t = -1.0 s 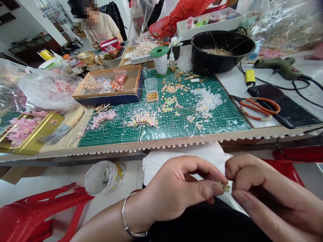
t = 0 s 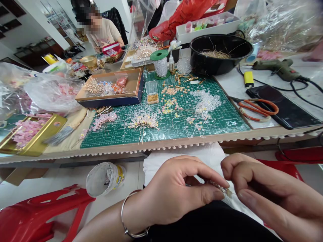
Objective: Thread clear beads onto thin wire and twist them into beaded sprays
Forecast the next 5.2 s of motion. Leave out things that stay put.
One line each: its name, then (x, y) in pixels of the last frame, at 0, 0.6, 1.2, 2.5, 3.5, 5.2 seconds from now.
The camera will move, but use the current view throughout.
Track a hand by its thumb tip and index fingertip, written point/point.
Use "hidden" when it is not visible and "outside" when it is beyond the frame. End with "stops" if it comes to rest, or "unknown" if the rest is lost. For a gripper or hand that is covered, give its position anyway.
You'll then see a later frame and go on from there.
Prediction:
thin wire with beaded spray: (227, 192) (228, 178) (225, 176) (209, 171) (213, 191) hidden
left hand: (238, 199)/(235, 194) (232, 178)/(234, 171) (237, 177)/(215, 169) (220, 166)/(202, 161) (225, 188)/(207, 173) (205, 174)/(199, 179)
right hand: (240, 188)/(251, 195) (236, 180)/(233, 183) (228, 180)/(229, 182) (219, 178)/(220, 183) (235, 177)/(213, 174) (236, 184)/(230, 184)

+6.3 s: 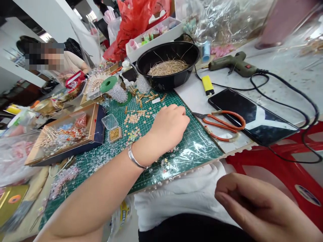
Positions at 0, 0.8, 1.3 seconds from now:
left hand: (182, 124)/(183, 128) (195, 217)/(195, 217) (196, 226)/(200, 231)
right hand: (215, 192)/(222, 207) (233, 240)/outside outside

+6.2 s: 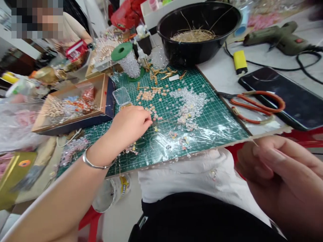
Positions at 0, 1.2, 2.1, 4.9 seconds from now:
thin wire with beaded spray: (214, 175) (218, 188) outside outside
left hand: (149, 120)/(148, 125) (186, 160)/(178, 165) outside outside
right hand: (253, 147)/(267, 168) (224, 197)/(241, 217) outside unknown

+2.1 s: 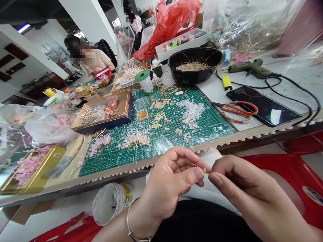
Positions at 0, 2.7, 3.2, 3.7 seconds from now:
thin wire with beaded spray: (206, 171) (204, 185) stops
left hand: (207, 171)/(197, 163) (196, 192)/(194, 189) (198, 197)/(193, 190) (201, 198)/(196, 190)

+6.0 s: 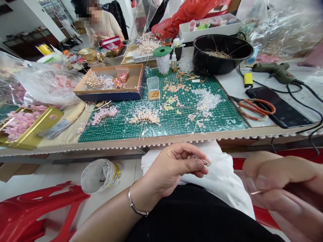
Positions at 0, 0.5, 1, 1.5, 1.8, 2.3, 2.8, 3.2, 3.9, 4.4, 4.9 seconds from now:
thin wire with beaded spray: (203, 161) (198, 165) (202, 162) (202, 164) (194, 161) (202, 168) (201, 169) (201, 168) (207, 165) (209, 166) (210, 162)
left hand: (212, 164)/(204, 160) (223, 182)/(198, 164) (214, 167)/(198, 159) (220, 177)/(201, 158) (222, 184)/(205, 162) (219, 178)/(205, 168) (220, 185)/(205, 169) (219, 185)/(206, 162) (209, 165)/(201, 154) (212, 166)/(199, 151) (217, 166)/(198, 153)

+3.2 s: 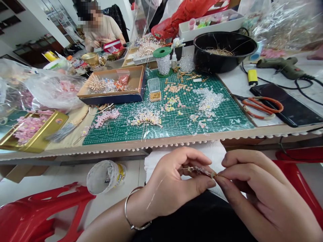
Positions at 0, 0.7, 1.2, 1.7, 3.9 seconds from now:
thin wire with beaded spray: (204, 171) (210, 168) (213, 169) (213, 165) (209, 167)
left hand: (223, 189)/(209, 165) (212, 168)/(204, 157) (215, 169)/(202, 154) (220, 170)/(200, 156) (217, 165)/(199, 159)
right hand: (223, 176)/(221, 181) (227, 174)/(225, 183) (230, 176)/(231, 185) (224, 169)/(222, 176) (208, 172)/(215, 187)

